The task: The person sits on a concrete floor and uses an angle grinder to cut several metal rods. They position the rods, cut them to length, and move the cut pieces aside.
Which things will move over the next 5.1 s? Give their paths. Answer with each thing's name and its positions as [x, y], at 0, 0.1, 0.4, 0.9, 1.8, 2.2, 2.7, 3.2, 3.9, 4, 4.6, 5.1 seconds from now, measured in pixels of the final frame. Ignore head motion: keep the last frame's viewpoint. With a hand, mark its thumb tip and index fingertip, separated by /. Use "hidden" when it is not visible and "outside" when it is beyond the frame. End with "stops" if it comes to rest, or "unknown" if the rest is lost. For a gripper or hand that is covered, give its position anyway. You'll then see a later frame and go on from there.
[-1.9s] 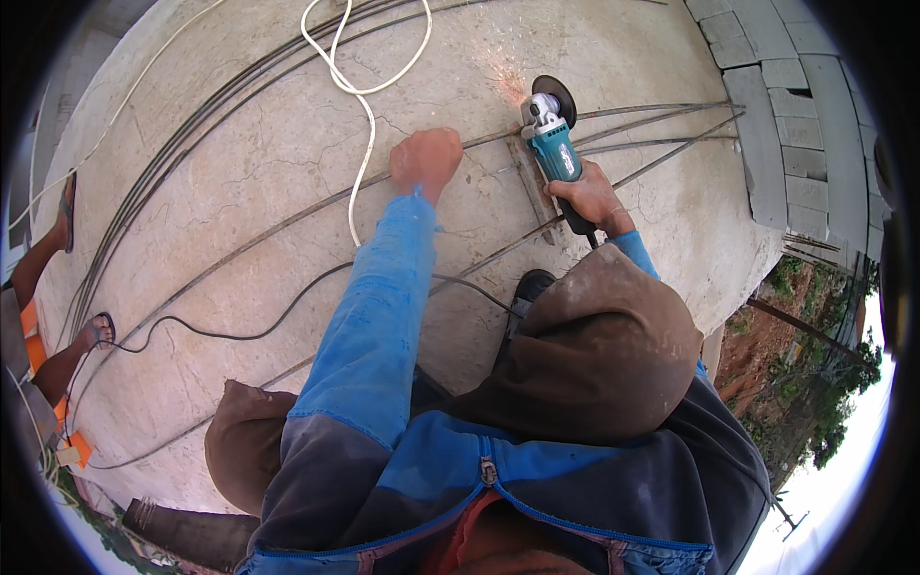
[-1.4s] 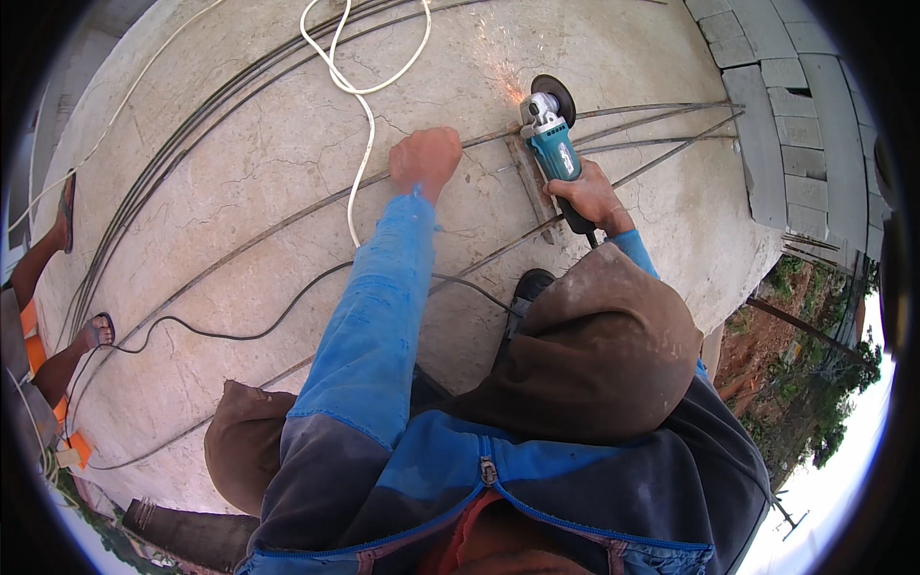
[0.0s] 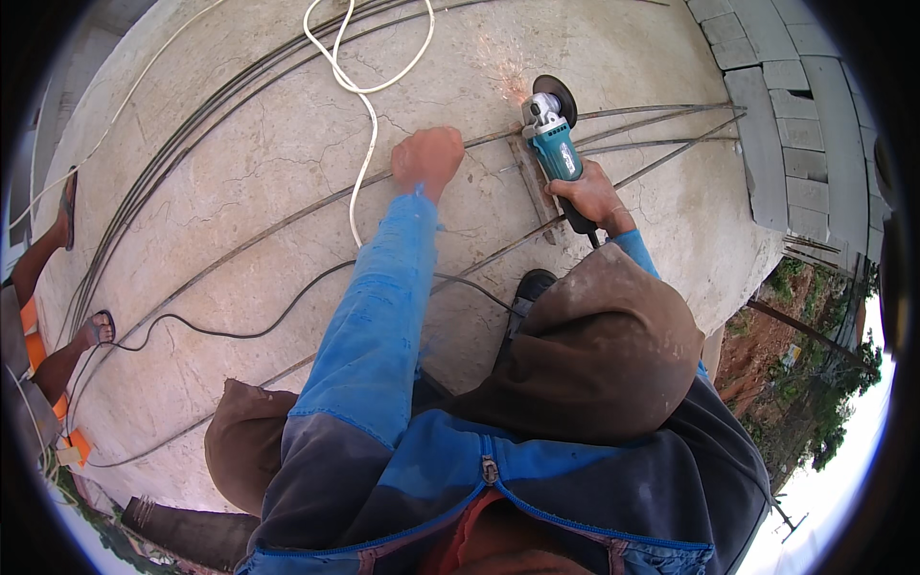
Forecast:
teal angle grinder: [556, 149] [556, 149] [555, 149] [603, 110] [672, 194] [658, 183] [543, 142] [528, 139] [527, 139] [528, 138] stops
left hand: [447, 128]/[441, 149] [448, 129]/[441, 149] [447, 129]/[441, 150] [449, 130]/[439, 150] [432, 134]/[414, 156] [437, 137]/[418, 160] [453, 147]/[427, 160] [510, 164]/[458, 142] [520, 164]/[458, 152] stops
right hand: [553, 191]/[557, 181] [552, 191]/[557, 181] [551, 188]/[558, 176] [584, 149]/[593, 144] [649, 213]/[646, 209] [632, 208]/[634, 199] [548, 181]/[559, 163] [530, 178]/[545, 157] [526, 177]/[543, 159] stops

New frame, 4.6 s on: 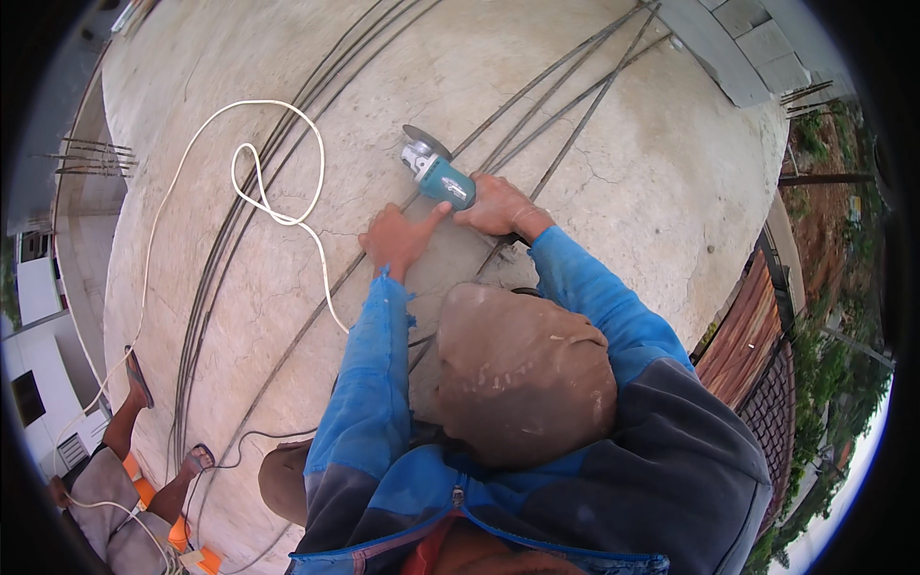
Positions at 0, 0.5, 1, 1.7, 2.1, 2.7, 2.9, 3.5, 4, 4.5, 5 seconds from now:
teal angle grinder: [446, 181] [448, 180] [456, 178] [465, 175] stops
right hand: [457, 218]/[474, 192] [457, 219]/[471, 195] [466, 216]/[477, 198] [475, 213]/[484, 202] stops

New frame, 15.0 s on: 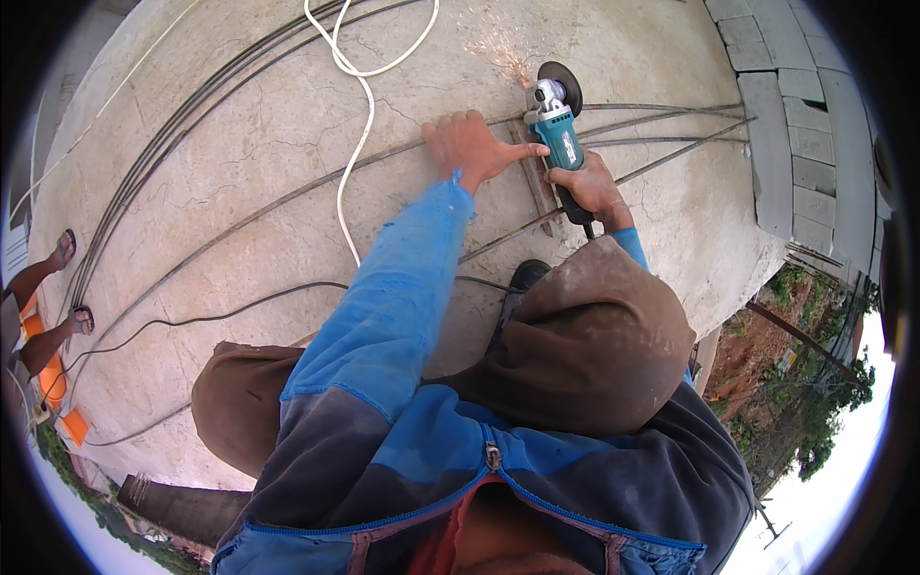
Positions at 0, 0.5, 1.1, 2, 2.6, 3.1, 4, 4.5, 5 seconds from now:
teal angle grinder: [559, 138] [567, 138] [566, 138] [565, 139] [563, 137] [658, 134] [679, 189] [680, 202] [671, 207]
left hand: [545, 157]/[475, 135] [550, 157]/[480, 135] [551, 157]/[481, 134] [550, 158]/[481, 135] [547, 156]/[478, 128] [511, 147]/[484, 117] [646, 247]/[641, 218] [644, 247]/[632, 207] [637, 272]/[637, 242]

